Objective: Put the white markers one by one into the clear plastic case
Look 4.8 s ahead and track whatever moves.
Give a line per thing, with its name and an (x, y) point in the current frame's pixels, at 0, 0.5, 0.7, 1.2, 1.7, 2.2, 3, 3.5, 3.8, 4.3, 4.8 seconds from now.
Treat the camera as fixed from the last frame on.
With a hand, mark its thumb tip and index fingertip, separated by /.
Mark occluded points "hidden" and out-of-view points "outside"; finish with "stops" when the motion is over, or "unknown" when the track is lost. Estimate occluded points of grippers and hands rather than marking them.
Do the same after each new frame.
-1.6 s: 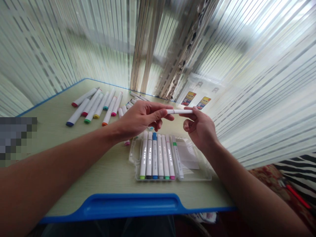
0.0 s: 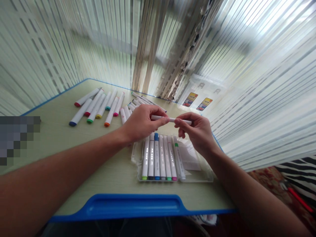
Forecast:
slim white marker: (171, 120) (170, 111) (171, 110) (171, 111) (168, 114) (171, 121) (168, 114) (170, 110) (171, 110) (171, 111) (170, 114)
left hand: (172, 120)/(168, 121) (164, 109)/(165, 111) (160, 107)/(165, 108) (162, 109)/(167, 109) (165, 113)/(165, 114) (170, 123)/(167, 123) (165, 112)/(165, 114) (162, 108)/(163, 112) (159, 106)/(164, 107) (160, 107)/(164, 108) (165, 112)/(164, 113)
right hand: (175, 121)/(176, 122) (188, 110)/(182, 111) (189, 110)/(184, 111) (189, 110)/(184, 112) (183, 112)/(180, 115) (172, 123)/(175, 123) (181, 115)/(179, 115) (188, 110)/(182, 111) (190, 107)/(184, 112) (190, 107)/(184, 112) (181, 114)/(180, 117)

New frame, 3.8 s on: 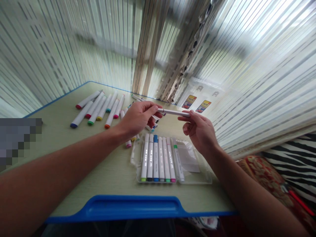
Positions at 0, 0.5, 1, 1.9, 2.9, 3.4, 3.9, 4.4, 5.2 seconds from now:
slim white marker: (171, 112) (171, 113) (169, 116) (170, 123) (170, 114) (169, 116) (168, 123) (170, 126) (171, 115)
left hand: (159, 108)/(163, 110) (159, 110)/(163, 111) (164, 115)/(163, 116) (172, 125)/(169, 126) (157, 111)/(162, 111) (164, 114)/(164, 115) (170, 123)/(167, 123) (173, 126)/(170, 127) (164, 112)/(167, 115)
right hand: (189, 110)/(183, 114) (189, 110)/(183, 114) (180, 116)/(179, 119) (172, 124)/(175, 126) (187, 114)/(181, 114) (183, 114)/(179, 117) (174, 122)/(176, 124) (171, 125)/(173, 128) (185, 112)/(182, 116)

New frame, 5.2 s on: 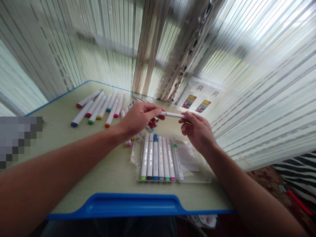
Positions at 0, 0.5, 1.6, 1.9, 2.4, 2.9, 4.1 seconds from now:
slim white marker: (171, 115) (173, 114) (171, 118) (172, 124) (172, 122) (169, 114) (170, 112)
left hand: (164, 112)/(167, 114) (165, 114)/(169, 112) (167, 119)/(165, 119) (171, 124)/(167, 125) (170, 122)/(167, 123) (164, 113)/(163, 114) (163, 112)/(165, 111)
right hand: (185, 112)/(182, 116) (186, 112)/(183, 116) (177, 120)/(176, 119) (171, 126)/(174, 124) (173, 123)/(175, 124) (182, 115)/(180, 114) (188, 112)/(183, 113)

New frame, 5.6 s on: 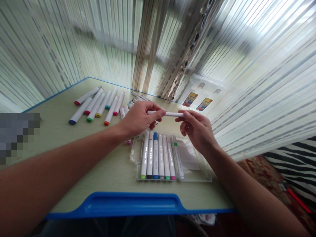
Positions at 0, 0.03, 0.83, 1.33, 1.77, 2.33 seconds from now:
slim white marker: (167, 114) (167, 114) (170, 111) (169, 114) (170, 125) (168, 117)
left hand: (167, 113)/(165, 115) (166, 112)/(165, 115) (156, 108)/(162, 109) (163, 112)/(163, 113) (171, 125)/(169, 126) (164, 113)/(168, 116)
right hand: (183, 113)/(179, 114) (184, 112)/(179, 113) (188, 109)/(183, 112) (182, 112)/(181, 117) (170, 125)/(172, 128) (177, 118)/(176, 120)

